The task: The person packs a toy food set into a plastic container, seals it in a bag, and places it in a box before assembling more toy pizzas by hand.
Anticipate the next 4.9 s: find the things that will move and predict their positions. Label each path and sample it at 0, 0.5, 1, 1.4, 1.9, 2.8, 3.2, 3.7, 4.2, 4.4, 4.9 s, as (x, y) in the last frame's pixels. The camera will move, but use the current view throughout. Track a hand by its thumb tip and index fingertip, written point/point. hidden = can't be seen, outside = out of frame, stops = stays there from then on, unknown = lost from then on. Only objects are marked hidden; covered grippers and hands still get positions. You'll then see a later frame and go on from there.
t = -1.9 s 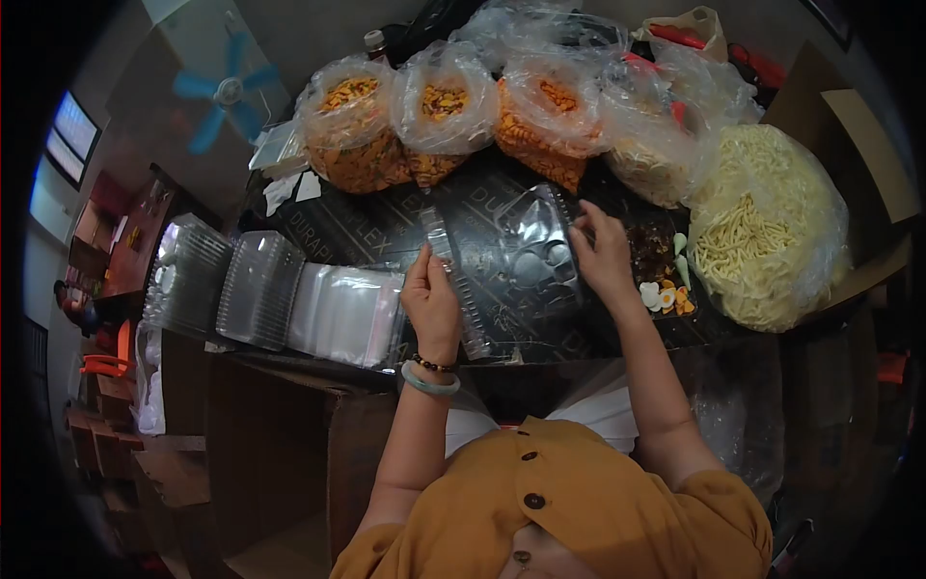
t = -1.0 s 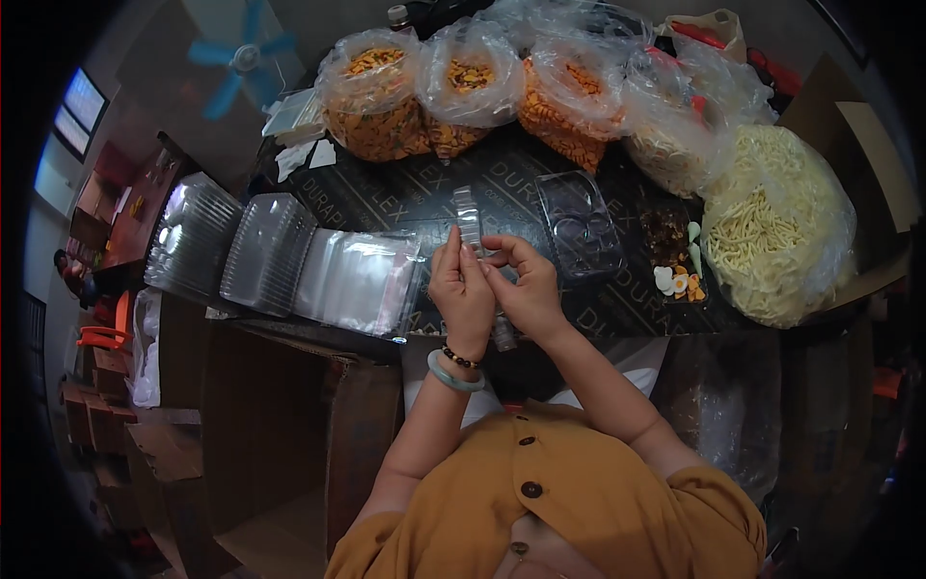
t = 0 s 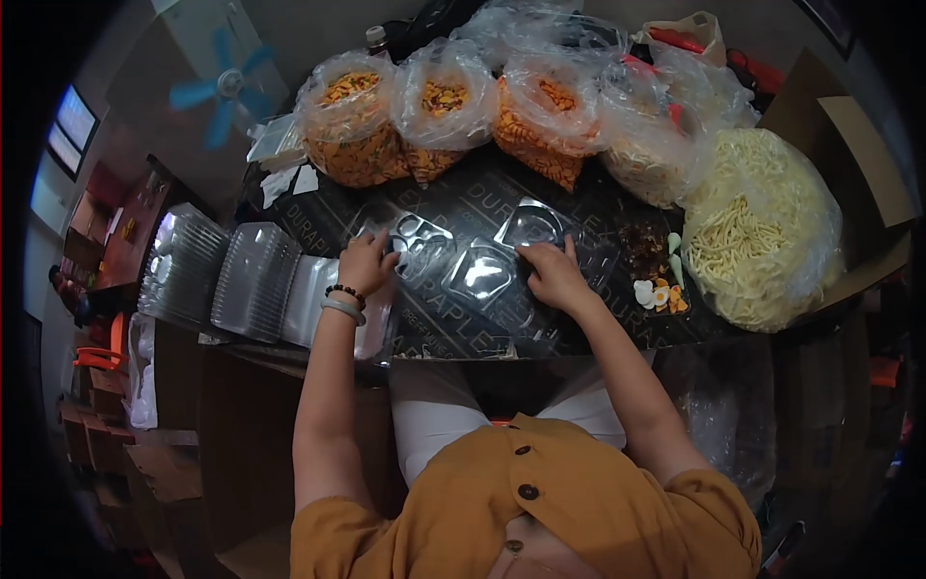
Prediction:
clear plastic compartment tray: (557, 236) (546, 209) (559, 210) stops
clear plastic compartment tray: (501, 284) (518, 270) (510, 275) (510, 275) (510, 275) (539, 271) (545, 273) (542, 273) (551, 276) stops
clear plastic compartment tray: (399, 242) (430, 207) stops
clear plastic compartment tray: hidden hidden hidden (174, 244) (176, 242) (417, 270) (424, 267) stops
small brown toy cola bottle: hidden hidden hidden hidden hidden hidden hidden (656, 269) (603, 291) (581, 291) (570, 294)
left hand: (393, 255)/(385, 234) (437, 205)/(424, 204) (167, 248)/(157, 256) (170, 260)/(161, 271) (171, 269)/(166, 248) (445, 300)/(429, 277) (519, 323)/(519, 300) (559, 311)/(562, 298) (596, 303)/(595, 274) (581, 294)/(581, 279) (560, 302)/(559, 288)
right hand: (538, 272)/(521, 247) (546, 252)/(523, 228) (556, 244)/(548, 219) (562, 268)/(558, 245) (555, 279)/(550, 258) (561, 305)/(557, 287) (660, 272)/(660, 265) (656, 266)/(658, 264) (616, 283)/(614, 280) (584, 297)/(580, 292) (581, 289)/(585, 291)

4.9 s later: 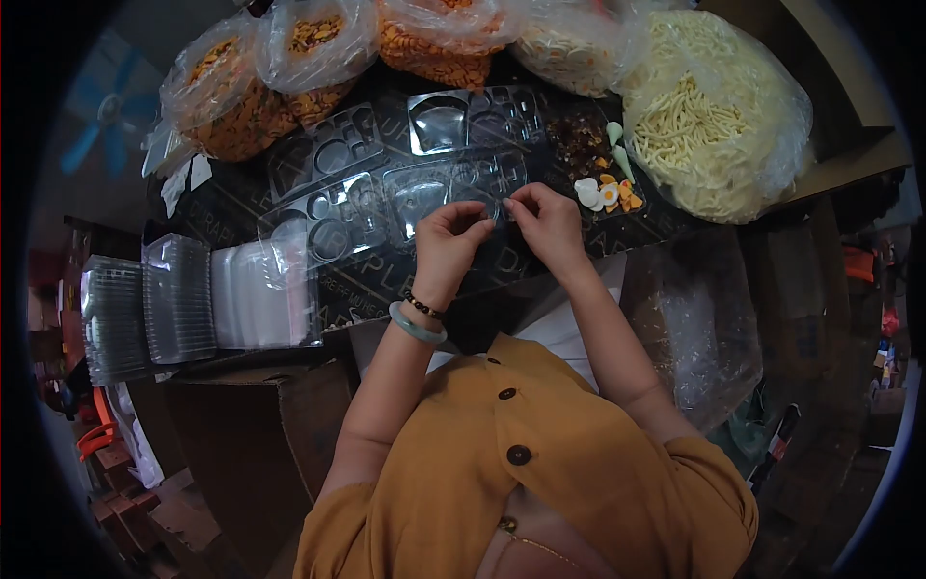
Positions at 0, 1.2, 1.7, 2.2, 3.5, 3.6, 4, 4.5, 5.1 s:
small brown toy cola bottle: (498, 213) (520, 211) (519, 213) (517, 218) (534, 213) stops
small brown toy cola bottle: hidden hidden hidden hidden (599, 132) (604, 131) (519, 125) (518, 135) (519, 134)
left hand: (488, 224)/(484, 207) (516, 208)/(516, 197) (506, 211)/(505, 209) (496, 230)/(510, 214) (491, 198)/(497, 186) (492, 171)/(496, 162) (501, 131)/(498, 121) (515, 135)/(510, 130) (530, 156)/(521, 145)
right hand: (511, 203)/(516, 204) (686, 292)/(690, 287) (526, 225)/(521, 212) (524, 239)/(524, 225) (601, 134)/(602, 128) (604, 133)/(605, 127) (533, 127)/(534, 120) (578, 130)/(579, 124) (608, 137)/(609, 130)

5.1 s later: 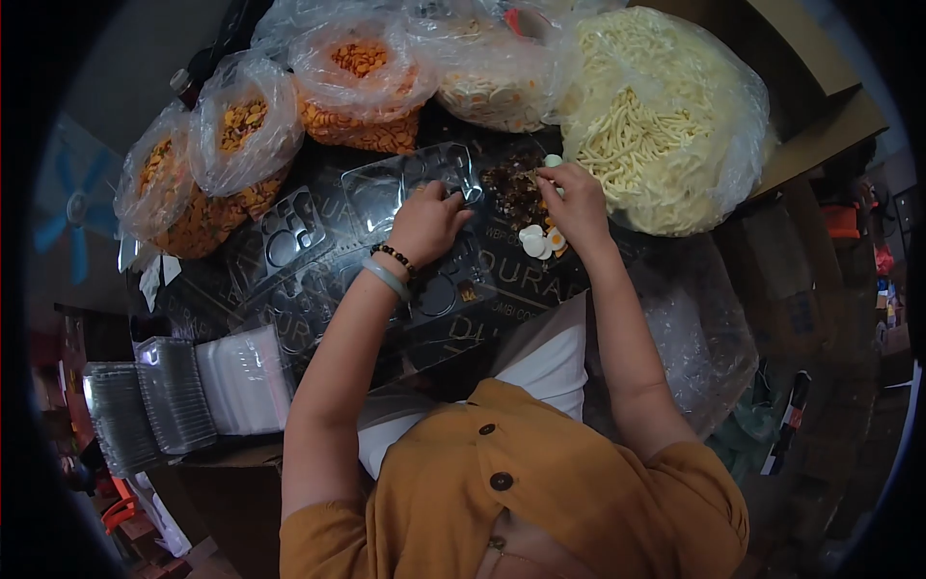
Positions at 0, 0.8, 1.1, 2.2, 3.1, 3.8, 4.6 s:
small brown toy cola bottle: (532, 175) (535, 170) (350, 294) (337, 329) hidden hidden (340, 318)
left hand: (466, 217)/(456, 207) (322, 362)/(300, 330) (327, 360)/(315, 344) (336, 358)/(328, 338) (347, 359)/(339, 333) (345, 355)/(338, 332) (343, 343)/(332, 327)
right hand: (543, 180)/(543, 173) (538, 175)/(536, 166) (354, 297)/(351, 289) (341, 338)/(341, 335) (560, 293)/(562, 300) (542, 186)/(539, 176) (339, 321)/(336, 309)

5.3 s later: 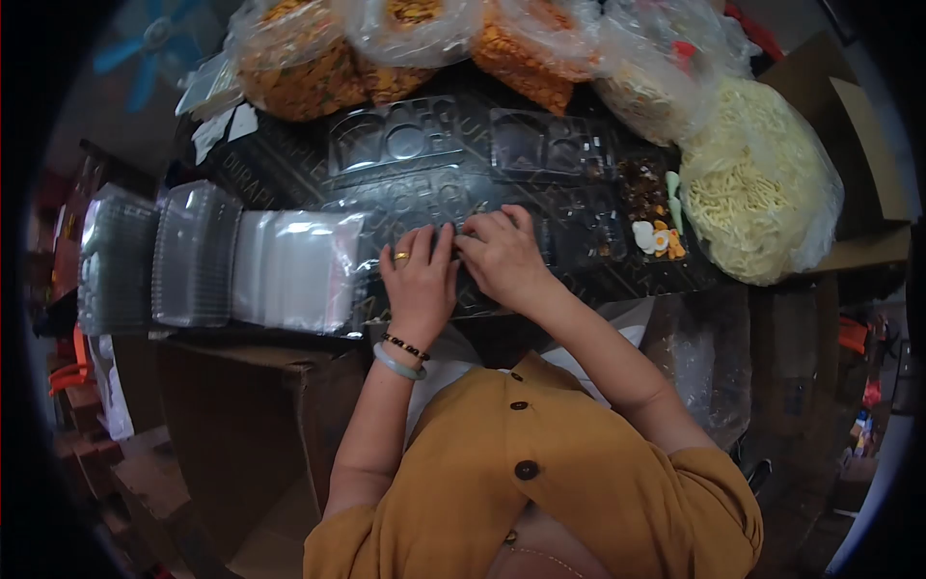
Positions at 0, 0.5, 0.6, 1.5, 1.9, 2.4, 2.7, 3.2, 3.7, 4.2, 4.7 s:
small brown toy cola bottle: hidden hidden (648, 168) (646, 159) (435, 138) stops
green toy ice cream cone: (673, 182) (673, 182) (673, 182) (673, 182) (673, 182) (673, 182) (673, 182) (673, 182) (683, 201) (666, 175) (602, 147)
green toy ice cream cone: (676, 211) (676, 211) (676, 211) (676, 211) (676, 211) (676, 211) (676, 211) (676, 211) (676, 208) (683, 174) (627, 163)
left hand: (452, 264)/(449, 232) (468, 260)/(459, 215) (463, 251)/(451, 206) (446, 189)/(438, 166) (426, 179)/(418, 165) (430, 160)/(434, 143) (428, 159)/(433, 143) (458, 167)/(445, 138) (636, 219)/(640, 202) (548, 240)/(548, 210) (511, 297)/(510, 269)
right hand: (473, 249)/(468, 236) (655, 176)/(656, 167) (654, 178)/(654, 168) (652, 153)/(652, 149) (434, 143)/(436, 135) (441, 144)/(444, 139) (441, 147)/(445, 143) (630, 156)/(635, 149) (681, 210)/(691, 194) (673, 177)/(693, 165) (617, 165)/(637, 159)

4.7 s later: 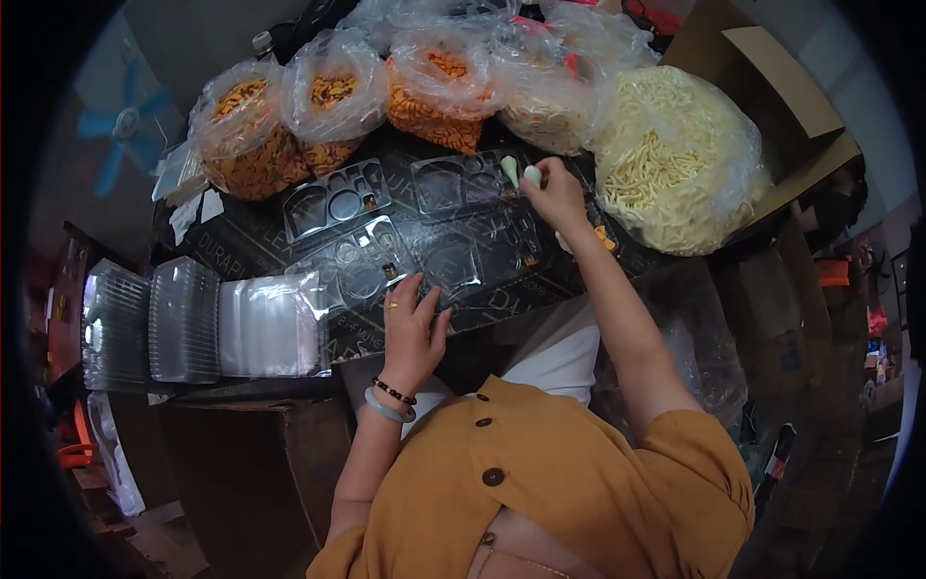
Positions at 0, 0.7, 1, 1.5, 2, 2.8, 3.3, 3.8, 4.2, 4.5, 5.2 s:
green toy ice cream cone: (532, 178) (529, 230) stops
pink toy ice cream cone: hidden hidden hidden hidden hidden hidden (627, 43) (444, 188) (364, 163) (371, 161) (373, 176)
pink toy ice cream cone: hidden hidden hidden hidden hidden hidden (638, 48) (475, 185) (386, 226) (385, 233) (389, 245)
cream toy ice cream cone: hidden hidden hidden hidden hidden hidden (647, 47) hidden hidden hidden (603, 197)
left hand: (444, 316)/(437, 291) (438, 309)/(424, 285) (447, 301)/(425, 278) (448, 289)/(417, 279) (441, 302)/(416, 278) (440, 309)/(422, 289) (434, 303)/(428, 277) (444, 212)/(444, 171) (367, 163)/(362, 164) (384, 163)/(371, 160) (482, 244)/(479, 220)
right hand: (522, 183)/(540, 172) (625, 63)/(628, 60) (593, 29)/(586, 40) (573, 70)/(571, 71) (585, 65)/(591, 65) (583, 48)/(582, 45) (640, 43)/(646, 40) (459, 183)/(453, 170) (387, 250)/(376, 227) (381, 266)/(376, 232) (590, 212)/(593, 199)

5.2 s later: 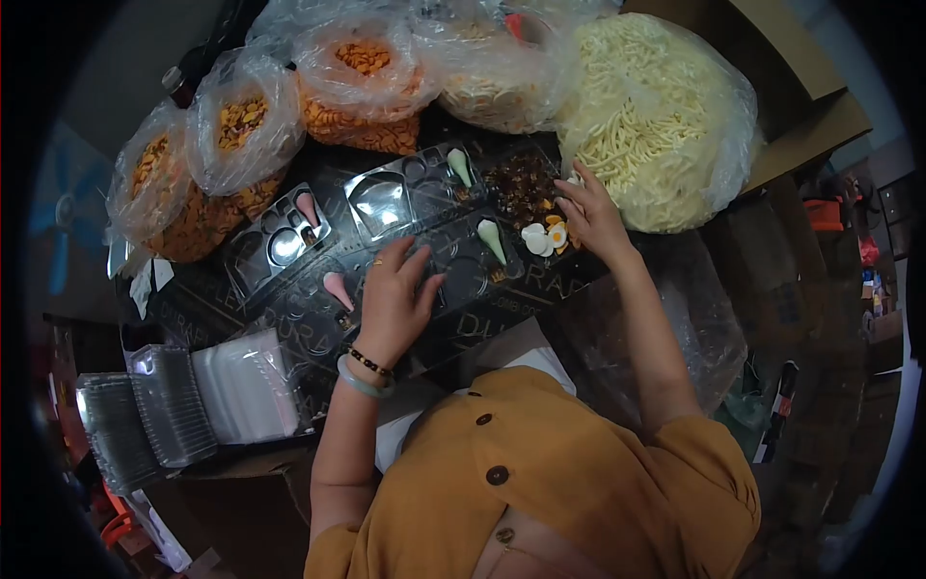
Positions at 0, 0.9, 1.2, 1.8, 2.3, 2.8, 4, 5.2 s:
toy fried egg: hidden (577, 223) (475, 173) (411, 173) stops
toy fried egg: hidden (537, 222) (433, 221) (405, 216) (430, 256) hidden (429, 251) (429, 251)
toy fried egg: hidden (531, 217) (434, 224) (392, 230) (369, 256) (304, 222) (274, 223) (274, 223)
toy fried egg: hidden (533, 215) (431, 221) (383, 234) (337, 274) (282, 310) (287, 309) (294, 304)
left hand: (434, 278)/(426, 250) (525, 217)/(533, 207) (434, 218)/(438, 207) (406, 223)/(403, 210) (366, 257)/(362, 251) (288, 300)/(289, 281) (288, 307)/(285, 301) (476, 298)/(457, 263)
right hand: (559, 205)/(560, 189) (581, 219)/(580, 215) (476, 174)/(474, 165) (406, 212)/(407, 210) (419, 241)/(418, 231) (299, 214)/(293, 210) (475, 226)/(471, 208) (561, 221)/(566, 215)

